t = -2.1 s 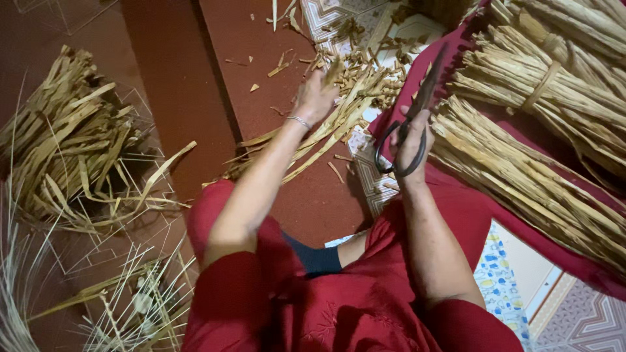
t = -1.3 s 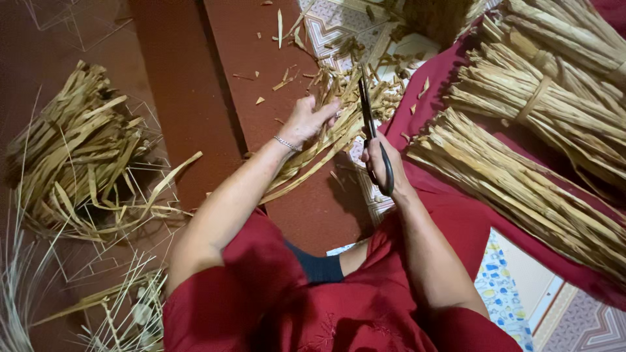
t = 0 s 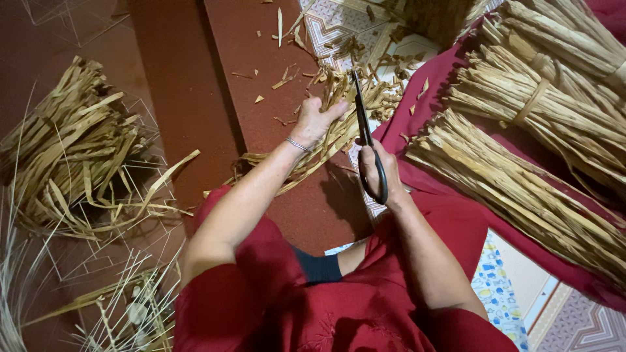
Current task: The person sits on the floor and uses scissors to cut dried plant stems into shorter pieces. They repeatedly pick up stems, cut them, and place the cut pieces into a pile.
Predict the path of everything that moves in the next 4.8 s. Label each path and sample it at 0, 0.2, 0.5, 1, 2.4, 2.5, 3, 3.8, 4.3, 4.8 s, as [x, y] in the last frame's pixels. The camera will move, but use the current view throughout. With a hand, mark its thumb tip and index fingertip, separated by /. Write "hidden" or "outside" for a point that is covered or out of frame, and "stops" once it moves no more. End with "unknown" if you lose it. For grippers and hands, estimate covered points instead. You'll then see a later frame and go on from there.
large black scissors: [368, 139] [393, 131] [405, 128] [393, 129] [359, 149] [359, 149] [361, 146] [364, 143] [420, 128] [407, 126]
small bunch of dried plant stems: [313, 137] [309, 139] [300, 132] [304, 131] [308, 137] [308, 137] [310, 140] [313, 143] [301, 131] [301, 143]
left hand: [346, 107]/[341, 110] [337, 101]/[333, 99] [338, 101]/[333, 90] [336, 104]/[333, 103] [336, 99]/[337, 99] [336, 98]/[337, 100] [345, 102]/[343, 105] [350, 110]/[343, 118] [337, 97]/[330, 85] [353, 107]/[349, 107]
right hand: [367, 147]/[362, 143] [394, 134]/[381, 138] [416, 126]/[393, 126] [396, 131]/[384, 145] [372, 152]/[344, 146] [372, 153]/[344, 146] [360, 159]/[360, 139] [362, 153]/[359, 144] [432, 126]/[405, 125] [414, 128]/[393, 127]

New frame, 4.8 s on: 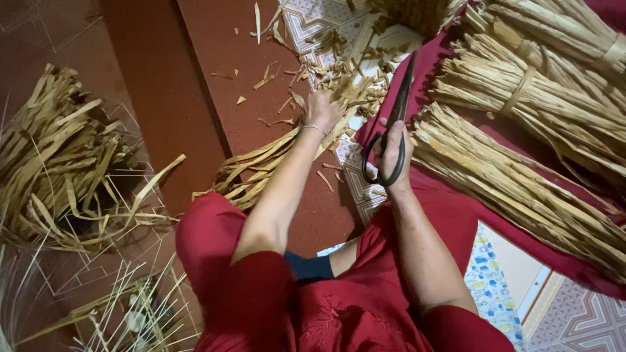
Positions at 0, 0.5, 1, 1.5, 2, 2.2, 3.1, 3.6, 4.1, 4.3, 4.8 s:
large black scissors: [394, 122] [357, 138] [357, 137] [356, 138] [353, 139] [352, 139] [351, 137] [394, 124] [393, 121] [388, 123] [360, 135]
left hand: [340, 103]/[336, 103] [321, 101]/[318, 97] [332, 105]/[330, 102] [331, 99]/[328, 98] [329, 96]/[326, 95] [329, 97]/[326, 98] [331, 100]/[326, 103] [320, 86]/[319, 84] [345, 109]/[340, 106] [335, 101]/[330, 99] [328, 108]/[326, 112]
right hand: [401, 125]/[380, 124] [358, 143]/[350, 136] [356, 144]/[352, 132] [354, 145]/[350, 138] [354, 146]/[347, 135] [353, 146]/[348, 139] [356, 144]/[343, 140] [403, 122]/[380, 123] [403, 122]/[379, 122] [394, 123]/[375, 125] [360, 142]/[354, 128]

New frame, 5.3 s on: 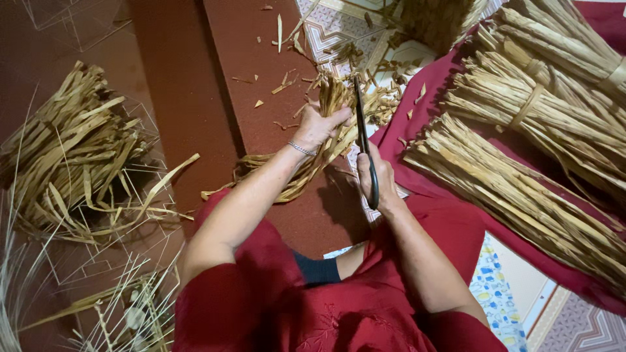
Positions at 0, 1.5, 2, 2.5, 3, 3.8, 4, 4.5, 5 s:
large black scissors: [365, 145] [403, 135] [383, 137] [369, 144] [366, 146] [427, 132] [428, 130] [410, 132] [380, 145]
small bunch of dried plant stems: [313, 149] [305, 152] [311, 141] [313, 149] [311, 149] [304, 148] [309, 153] [306, 137] [307, 149]
left hand: [349, 111]/[346, 111] [357, 126]/[356, 111] [345, 103]/[337, 99] [350, 117]/[346, 113] [348, 111]/[344, 110] [359, 127]/[351, 120] [366, 131]/[361, 122] [341, 116]/[330, 117] [334, 116]/[330, 116]
right hand: [361, 154]/[364, 140] [410, 135]/[389, 134] [384, 139]/[374, 145] [369, 151]/[366, 139] [363, 154]/[364, 146] [439, 129]/[415, 127] [438, 129]/[414, 127] [411, 136]/[399, 142] [368, 151]/[368, 140]

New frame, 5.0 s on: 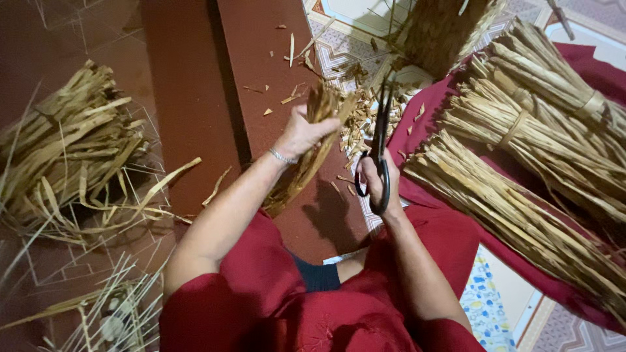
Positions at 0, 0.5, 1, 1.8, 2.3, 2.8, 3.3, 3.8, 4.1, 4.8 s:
large black scissors: [378, 152] [389, 124] [395, 122] [379, 125] [338, 146] [340, 148] [343, 147] [366, 156] [362, 164] [352, 162]
small bunch of dried plant stems: [309, 152] [312, 164] [314, 163] [299, 154] [288, 145] [291, 145] [295, 149] [300, 144] [305, 149] [319, 169]
left hand: [337, 123]/[332, 123] [341, 135]/[343, 136] [345, 143]/[347, 142] [329, 121]/[328, 122] [311, 106]/[309, 104] [313, 106]/[315, 106] [320, 112]/[318, 112] [323, 106]/[327, 98] [334, 114]/[337, 115] [375, 153]/[382, 140]
right hand: [367, 156]/[366, 147] [359, 138]/[377, 109] [363, 137]/[383, 109] [357, 141]/[367, 126] [330, 165]/[340, 137] [334, 166]/[341, 142] [335, 163]/[344, 138] [358, 159]/[371, 148] [365, 177]/[373, 162] [341, 141]/[333, 101]

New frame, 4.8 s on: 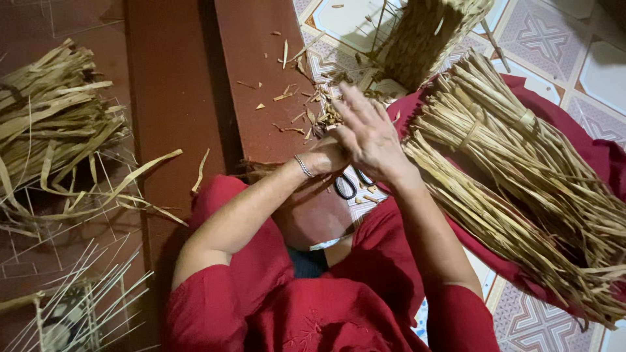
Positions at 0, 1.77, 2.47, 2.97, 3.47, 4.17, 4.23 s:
large black scissors: [350, 180] [350, 180] [350, 180] [350, 180] [350, 180] [331, 158] [332, 157]
small bunch of dried plant stems: [313, 156] [284, 69] [328, 140] [333, 133] [295, 117] [288, 115] [288, 113]
right hand: [350, 120]/[341, 89] [413, 124]/[413, 120] [380, 141]/[387, 129] [380, 121]/[382, 115] unknown

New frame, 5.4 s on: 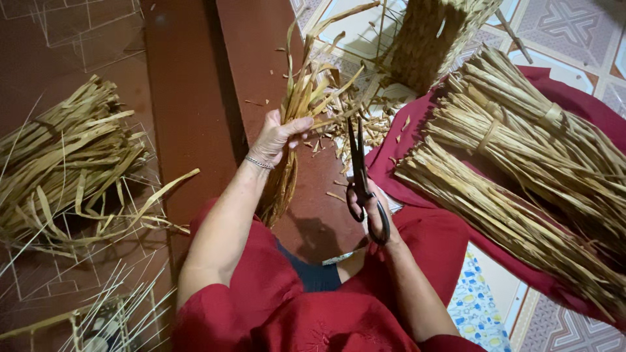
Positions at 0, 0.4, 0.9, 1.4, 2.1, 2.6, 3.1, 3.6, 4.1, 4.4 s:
large black scissors: [361, 182] [372, 166] [388, 179] [357, 191] [359, 187] [357, 184] [385, 173] [393, 162] [400, 162] [417, 154]
small bunch of dried plant stems: [291, 129] [296, 133] [295, 133] [301, 132] [303, 133] [305, 134] [304, 142] [306, 146] stops
left hand: [309, 121]/[307, 120] [314, 133]/[313, 128] [315, 131]/[316, 122] [321, 123]/[321, 125] [322, 124]/[324, 124] [328, 133]/[325, 131] [326, 140]/[328, 138] [322, 148]/[324, 147] stops
right hand: [374, 198]/[349, 180] [382, 182]/[359, 160] [391, 195]/[370, 174] [374, 207]/[344, 184] [365, 210]/[348, 181] [364, 202]/[344, 178] [391, 190]/[369, 170] [408, 171]/[377, 153] [410, 172]/[382, 160] [439, 168]/[397, 141]

